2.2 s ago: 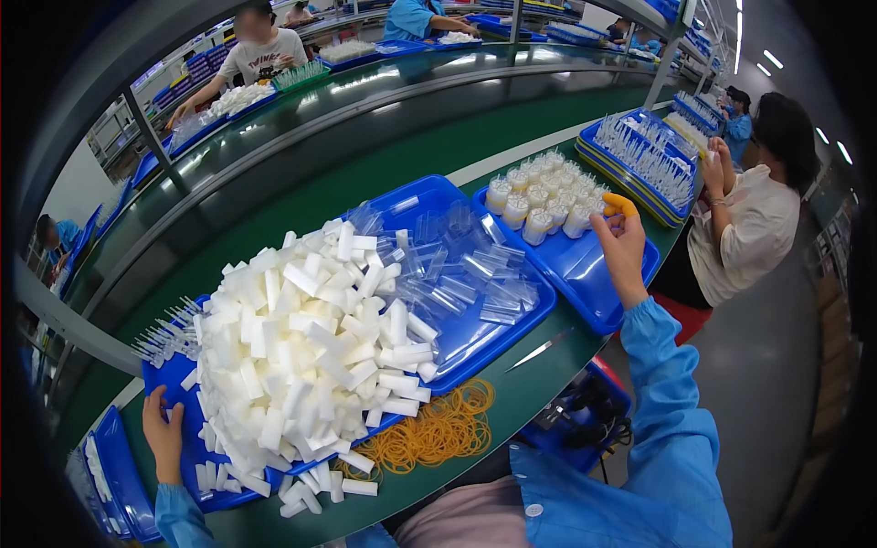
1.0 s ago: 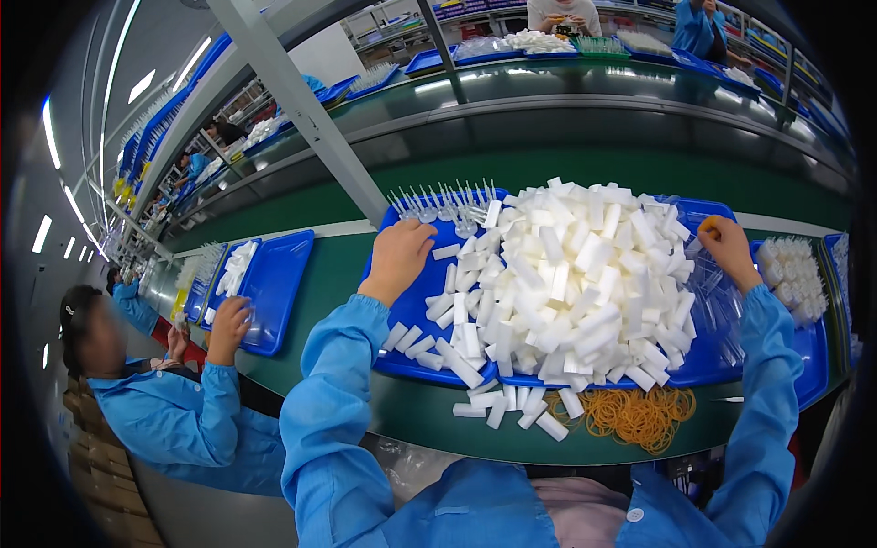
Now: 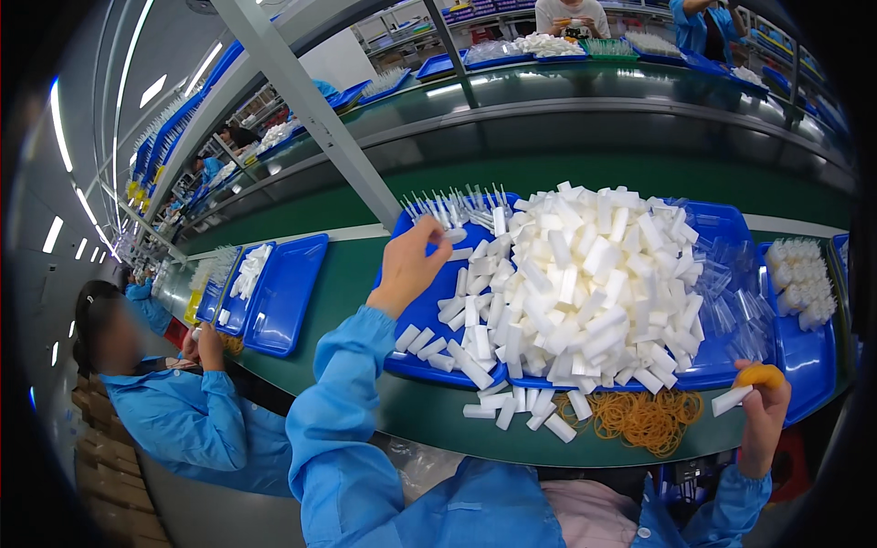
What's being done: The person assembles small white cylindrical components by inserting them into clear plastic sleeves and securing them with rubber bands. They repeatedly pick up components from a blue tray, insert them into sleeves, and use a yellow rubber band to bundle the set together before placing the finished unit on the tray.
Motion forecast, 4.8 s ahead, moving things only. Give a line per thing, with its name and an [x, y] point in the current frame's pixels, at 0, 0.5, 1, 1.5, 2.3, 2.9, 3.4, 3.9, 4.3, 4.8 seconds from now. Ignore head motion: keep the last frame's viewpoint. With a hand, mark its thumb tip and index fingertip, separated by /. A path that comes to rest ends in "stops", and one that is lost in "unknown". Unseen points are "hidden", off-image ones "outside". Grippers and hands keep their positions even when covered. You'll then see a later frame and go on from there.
round plastic base with prongs: [454, 233] [410, 375] [583, 491] [586, 486] [586, 464] [585, 451] [595, 469] [593, 457] [586, 464] [474, 436]
white foam cylinder: [730, 400] [722, 414] [648, 444] [639, 457] [637, 454] [637, 442] [625, 454] [613, 459] [602, 465] [485, 425]
left hand: [442, 241]/[439, 235] [389, 379]/[401, 356] [563, 511]/[575, 491] [565, 499]/[585, 480] [560, 473]/[566, 461] [567, 453]/[567, 447] [575, 473]/[596, 437] [578, 468]/[589, 441] [575, 476]/[587, 449] [463, 446]/[458, 433]
right hand: [748, 396]/[745, 382] [733, 416]/[736, 392] [663, 437]/[661, 418] [653, 453]/[651, 434] [651, 449]/[655, 430] [656, 437]/[654, 419] [641, 441]/[642, 428] [631, 450]/[631, 434] [621, 456]/[620, 441] [581, 424]/[596, 408]

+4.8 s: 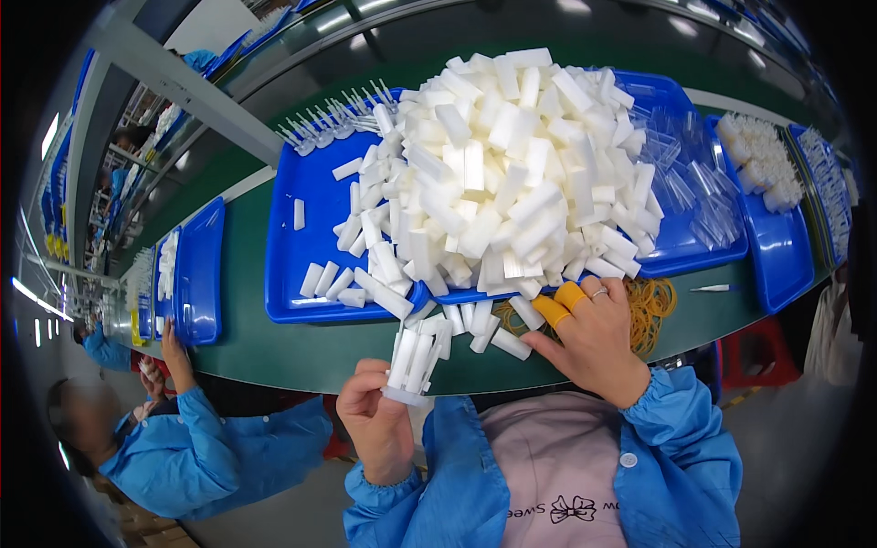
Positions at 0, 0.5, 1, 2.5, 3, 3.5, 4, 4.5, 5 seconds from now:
round plastic base with prongs: [408, 379] [451, 390] [530, 411] [555, 431] [553, 421] [525, 415] [412, 371] [498, 424] [517, 410]
white foam cylinder: [418, 363] [471, 374] [552, 395] [572, 428] [575, 417] [547, 417] [429, 354] [520, 416] hidden
white foam cylinder: [526, 312] [566, 342] [614, 333] [605, 357] [578, 398] [541, 406] [411, 350] [510, 410] hidden
white foam cylinder: [510, 344] [510, 344] [510, 344] [510, 344] [510, 344] [510, 344] [502, 343] [581, 336] [543, 400]
left hand: [398, 396]/[390, 380] [449, 408]/[431, 378] [517, 442]/[514, 404] [529, 457]/[537, 437] [531, 440]/[543, 424] [512, 434]/[506, 407] [394, 388]/[384, 369] [487, 445]/[481, 437] [514, 438]/[518, 429]
right hand: [536, 335]/[550, 312] [582, 349]/[583, 323] [629, 334]/[616, 311] [613, 329]/[604, 329] [585, 383]/[581, 370] [553, 398]/[547, 372] [520, 360]/[517, 334] [603, 315]/[586, 309] [554, 380]/[545, 369]

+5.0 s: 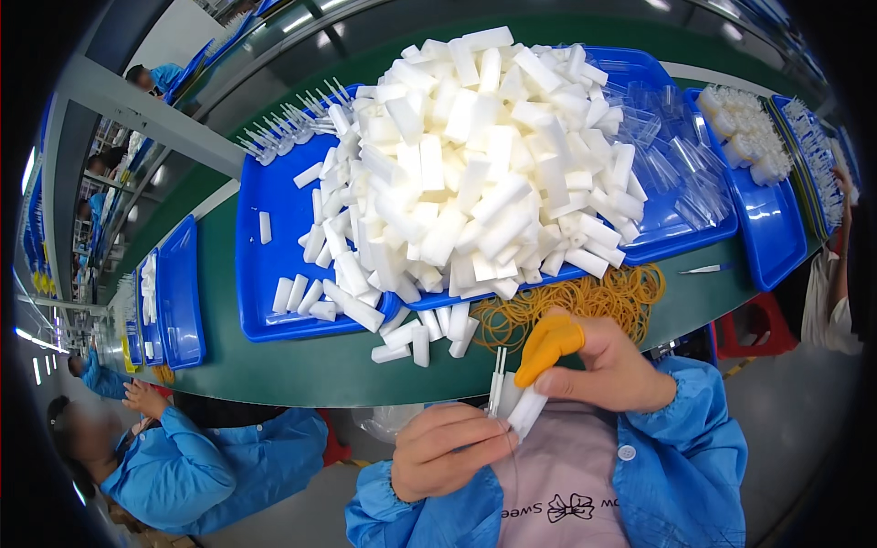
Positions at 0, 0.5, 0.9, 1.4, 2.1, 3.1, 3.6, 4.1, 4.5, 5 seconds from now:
round plastic base with prongs: [503, 418] [489, 439] [385, 408] [466, 435] [497, 419] [392, 424] [411, 426] [532, 439] [536, 434] [560, 421]
white foam cylinder: [528, 410] [493, 433] [395, 389] [482, 422] hidden hidden hidden hidden hidden hidden
white foam cylinder: [463, 337] [463, 337] [467, 323] [541, 330] [525, 393] [411, 409] [430, 410] hidden hidden hidden
white foam cylinder: [458, 321] [458, 321] [458, 321] [458, 321] [458, 321] [478, 339] [524, 339] [588, 336] [583, 370] [575, 404]
left hand: [502, 446]/[504, 439] [483, 451]/[468, 433] [380, 429]/[365, 415] [455, 450]/[451, 447] [484, 451]/[503, 443] [390, 444]/[362, 428] [399, 439]/[381, 434] [507, 465]/[528, 461] [513, 463]/[542, 455] [538, 451]/[546, 444]
right hand: [538, 387]/[528, 376] [504, 412]/[486, 395] [487, 351]/[459, 331] [556, 329]/[541, 299] [537, 368]/[527, 354] [502, 380]/[489, 367] [499, 403]/[495, 387] [604, 329]/[585, 290] [600, 353]/[580, 334] [582, 420]/[581, 396]

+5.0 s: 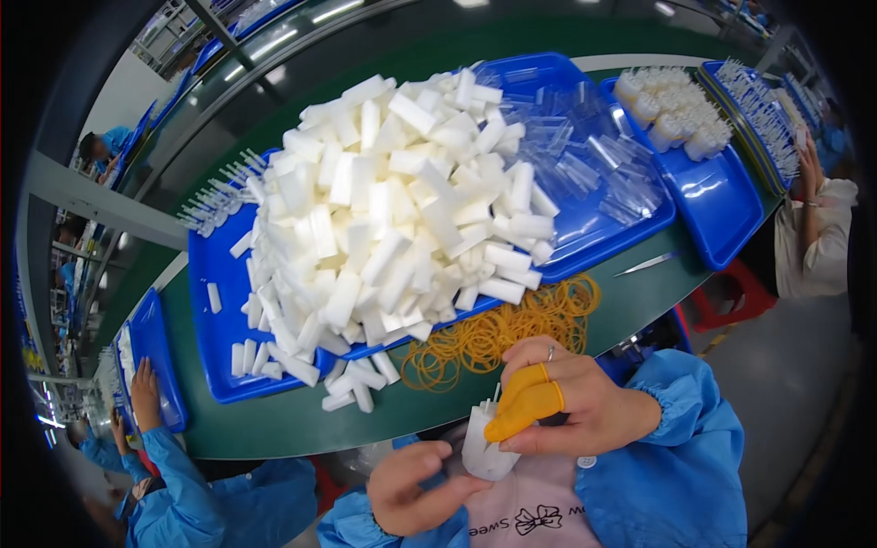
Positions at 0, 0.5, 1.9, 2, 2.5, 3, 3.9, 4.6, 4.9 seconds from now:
round plastic base with prongs: [488, 451] [464, 424] [462, 420] [465, 425] [456, 430] [445, 416] [476, 412] [478, 405] [477, 402]
clear plastic sleeve: hidden hidden [553, 402] [536, 410] [524, 422] [503, 413] [503, 418] [496, 416] [493, 414]
left hand: [484, 477]/[470, 476] [444, 434]/[464, 377] [493, 450]/[459, 410] [496, 454]/[461, 416] [490, 449]/[461, 427] [471, 434]/[447, 410] [472, 445]/[452, 406] [473, 437]/[450, 392] [466, 433]/[445, 391]
right hand: [509, 448]/[499, 428] [591, 145]/[571, 118] [557, 422]/[575, 376] [543, 428]/[554, 382] [525, 443]/[539, 397] [509, 422]/[512, 389] [535, 416]/[538, 384] [536, 411]/[533, 363] [588, 235]/[589, 199]

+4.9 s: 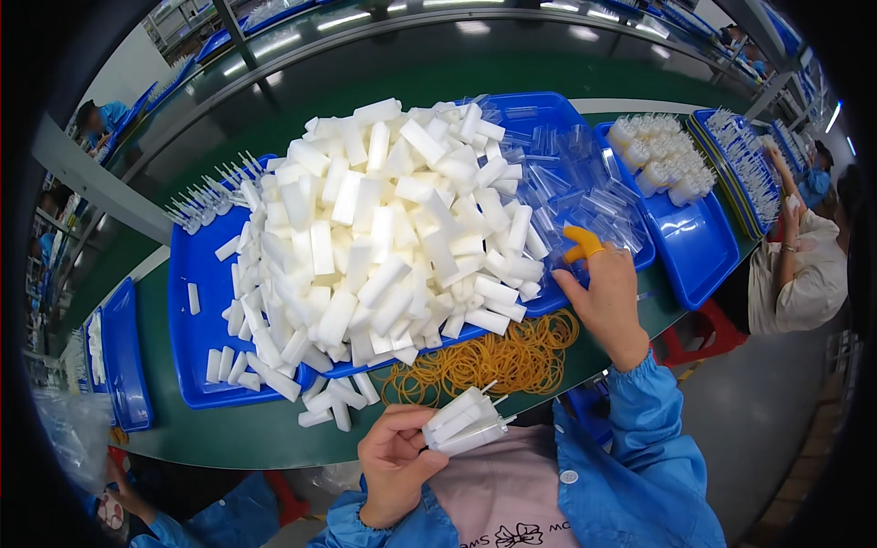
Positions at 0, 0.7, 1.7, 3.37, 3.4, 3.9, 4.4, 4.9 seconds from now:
round plastic base with prongs: [458, 426] [469, 428] [468, 411] [459, 418] [460, 418] [473, 420] [484, 431] [493, 433]
clear plastic sleeve: [473, 438] [484, 439] [481, 422] [479, 427] [479, 427] [494, 430] [504, 444] [515, 441]
clear plastic sleeve: hidden [525, 388] [523, 391] [470, 415] [470, 415] [485, 418] [496, 433] hidden
clear plastic sleeve: hidden hidden hidden [550, 221] [550, 221] [562, 354] [553, 377] [551, 390]
left hand: [446, 456]/[426, 415] [469, 466]/[438, 422] [467, 450]/[440, 403] [450, 451]/[426, 410] [449, 451]/[425, 410] [459, 450]/[439, 412] [466, 468]/[451, 419] [492, 474]/[461, 406]
right hand: [569, 273]/[574, 239] [530, 408]/[537, 349] [540, 391]/[542, 352] [544, 232]/[549, 212] [545, 233]/[549, 213] [590, 351]/[575, 308] [583, 375]/[569, 333] [577, 393]/[566, 347]

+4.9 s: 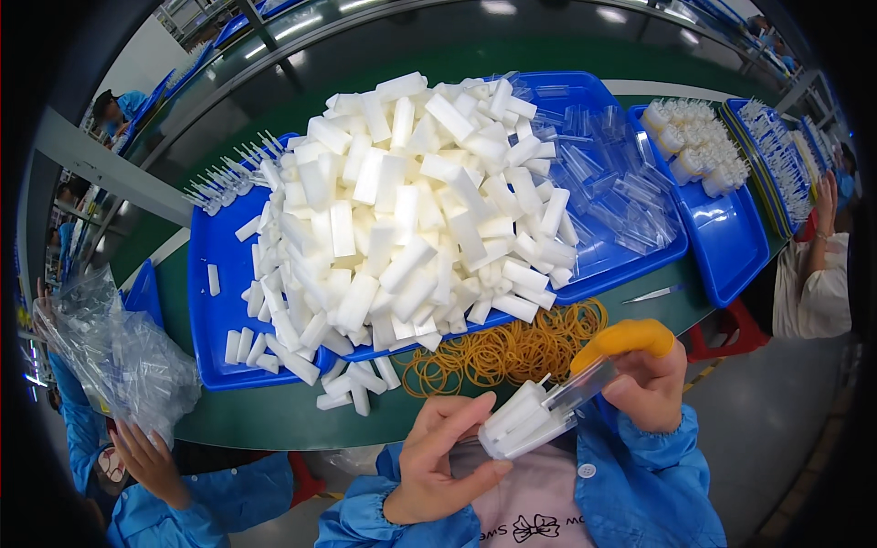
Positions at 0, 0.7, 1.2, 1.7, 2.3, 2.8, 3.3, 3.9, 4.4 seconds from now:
round plastic base with prongs: [515, 426] [521, 433] [504, 404] [510, 424] [494, 407] [499, 403] [510, 412] [522, 403] [530, 413]
clear plastic sleeve: [580, 385] [570, 412] [562, 389] [531, 432] [512, 419] [519, 414] hidden hidden hidden
clear plastic sleeve: hidden hidden hidden hidden [603, 240] [617, 325] [578, 371] [568, 377] [575, 400]
left hand: [510, 468]/[484, 396] [517, 472]/[514, 428] [492, 444]/[477, 394] [497, 459]/[481, 414] [477, 440]/[461, 394] [489, 436]/[468, 394] [505, 451]/[478, 416] [511, 442]/[515, 397] [507, 448]/[534, 424]
right hand: [605, 390]/[598, 341] [603, 411]/[600, 365] [582, 390]/[589, 348] [553, 441]/[563, 419] [592, 248]/[599, 225] [633, 322]/[627, 296] [591, 377]/[592, 320] [583, 379]/[590, 340] [587, 406]/[598, 362]

